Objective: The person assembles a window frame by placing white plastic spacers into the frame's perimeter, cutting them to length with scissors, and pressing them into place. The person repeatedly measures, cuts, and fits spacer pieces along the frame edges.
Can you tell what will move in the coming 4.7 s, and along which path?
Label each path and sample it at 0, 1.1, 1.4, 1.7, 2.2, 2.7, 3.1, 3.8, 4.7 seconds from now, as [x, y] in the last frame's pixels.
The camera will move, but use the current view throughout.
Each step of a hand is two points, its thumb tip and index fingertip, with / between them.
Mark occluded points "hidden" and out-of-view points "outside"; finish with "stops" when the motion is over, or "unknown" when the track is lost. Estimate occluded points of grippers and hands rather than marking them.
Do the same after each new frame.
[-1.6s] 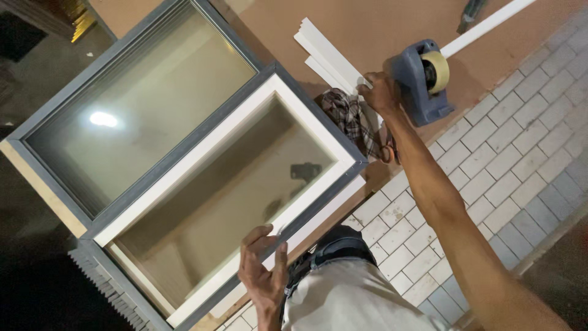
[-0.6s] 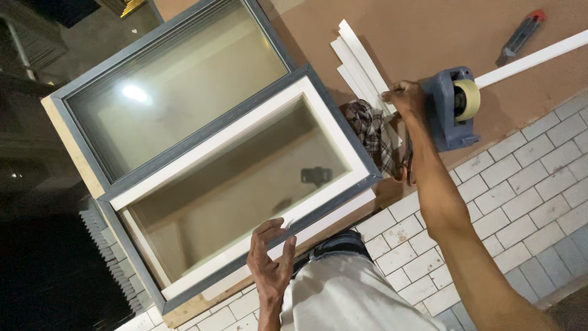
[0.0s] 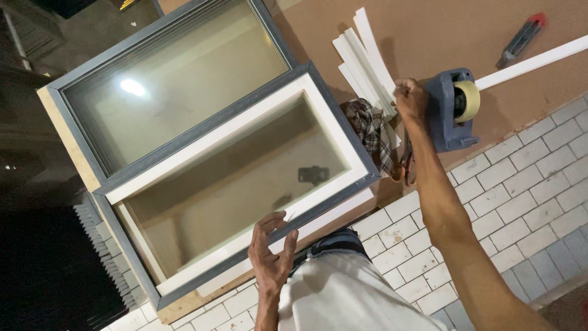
white plastic spacer strip: [376, 53] [372, 66] [374, 67] [376, 69] [397, 39] [180, 217] [165, 222] [164, 229] [170, 229]
left hand: [295, 231]/[281, 219] [287, 227]/[273, 219] [284, 230]/[273, 223] [285, 231]/[273, 226] [265, 227]/[254, 222] [122, 270]/[101, 271] [143, 224]/[102, 218] [149, 203]/[106, 178] [143, 176]/[139, 175]
right hand: [395, 83]/[393, 79] [373, 104]/[382, 92] [376, 104]/[385, 92] [377, 94]/[384, 78] [396, 80]/[397, 74] [199, 234]/[191, 215] [180, 248]/[173, 230] [181, 223]/[159, 195] [176, 229]/[157, 200]

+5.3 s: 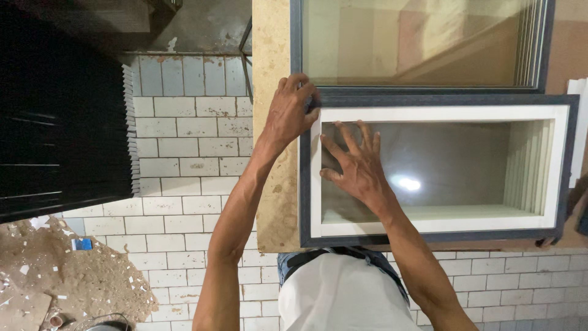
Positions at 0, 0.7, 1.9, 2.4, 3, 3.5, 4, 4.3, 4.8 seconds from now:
left hand: [314, 110]/[314, 98] [313, 127]/[316, 113] [315, 135]/[315, 129] [314, 118]/[314, 111] [311, 116]/[310, 110] [319, 121]/[319, 117] [316, 109]/[315, 106] [315, 111]/[315, 105] [317, 117]/[314, 97]
right hand: [321, 177]/[323, 139] [321, 177]/[323, 140] [324, 176]/[324, 137] [326, 176]/[323, 121] [322, 177]/[316, 132] [320, 180]/[314, 136] stops

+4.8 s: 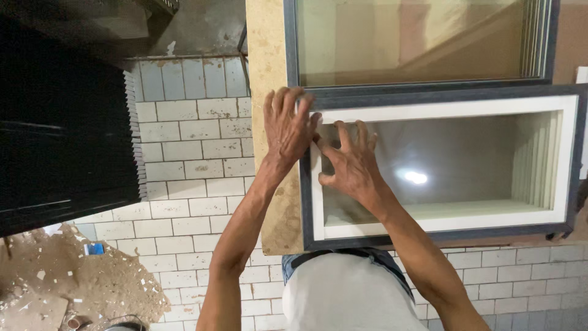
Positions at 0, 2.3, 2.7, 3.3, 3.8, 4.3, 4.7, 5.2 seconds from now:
piece of clear tape: hidden hidden outside outside [523, 223] [318, 245] [319, 209] [320, 208]
right hand: [322, 180]/[315, 141] outside outside outside [587, 243]/[550, 224] [382, 207]/[373, 190] [339, 206]/[320, 200] [341, 209]/[321, 203]

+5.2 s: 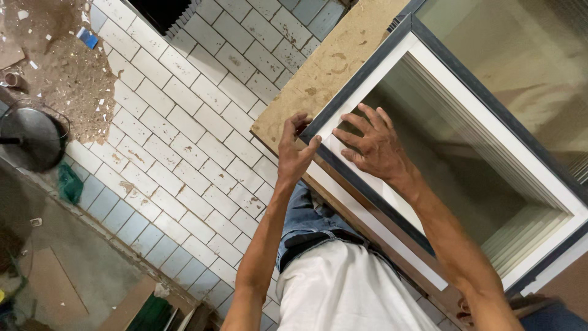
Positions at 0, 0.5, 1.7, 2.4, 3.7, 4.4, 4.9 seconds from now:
scissors with orange handles: [499, 311] [499, 311] [499, 311] outside [274, 177] [291, 143] [290, 143]
piece of clear tape: [327, 139] [328, 140] [323, 141] [324, 136] [327, 164] stops
left hand: [319, 137]/[306, 114] [325, 141]/[303, 112] [320, 134]/[337, 133] [313, 127]/[344, 131] [312, 151]/[343, 174] [320, 143]/[349, 167] [316, 137]/[347, 165]
right hand: [343, 154]/[334, 133] [343, 150]/[335, 129] [437, 310]/[446, 312] [397, 327]/[393, 328] [248, 137]/[250, 159] [282, 102]/[268, 129] [278, 104]/[266, 126]

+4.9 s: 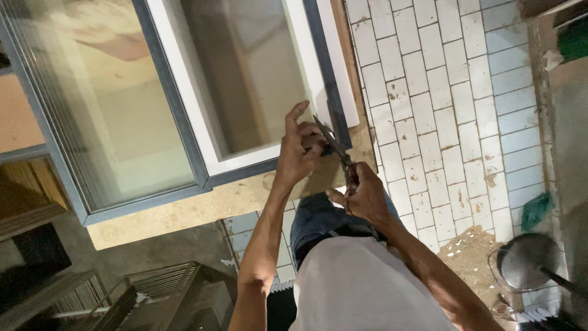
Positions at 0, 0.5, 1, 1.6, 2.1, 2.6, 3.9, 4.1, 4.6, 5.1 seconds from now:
scissors with orange handles: [343, 156] [345, 156] [348, 154] [408, 97] outside outside stops
left hand: [314, 146]/[303, 102] [316, 147]/[306, 102] [322, 141]/[307, 103] [325, 131]/[309, 103] [301, 164]/[295, 160] [323, 180]/[319, 176] [333, 166]/[330, 168] [333, 157]/[331, 159] [312, 151]/[310, 187] [326, 147]/[321, 140]
right hand: [328, 194]/[350, 181] [330, 193]/[353, 178] [337, 183]/[356, 183] [393, 132]/[395, 131] outside outside [309, 79]/[290, 88] [315, 108]/[301, 128] [303, 130]/[301, 151] [305, 131]/[300, 151]

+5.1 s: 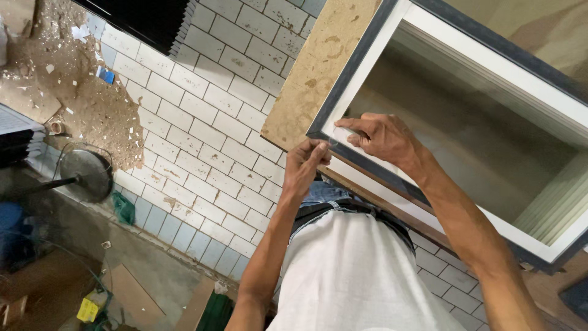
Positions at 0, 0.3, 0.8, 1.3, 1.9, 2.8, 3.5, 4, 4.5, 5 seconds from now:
left hand: [322, 142]/[328, 143] [324, 136]/[328, 139] [326, 135]/[329, 139] [238, 147]/[244, 143] [292, 131]/[292, 123] [444, 217]/[443, 212] [509, 251]/[517, 247] [519, 243]/[526, 238] [512, 237]/[518, 231] [551, 237]/[550, 223]
right hand: [348, 139]/[339, 121] [348, 139]/[339, 121] [335, 131]/[337, 124] [334, 131]/[339, 123] [302, 140]/[327, 111] [586, 234]/outside outside [586, 189]/outside outside outside

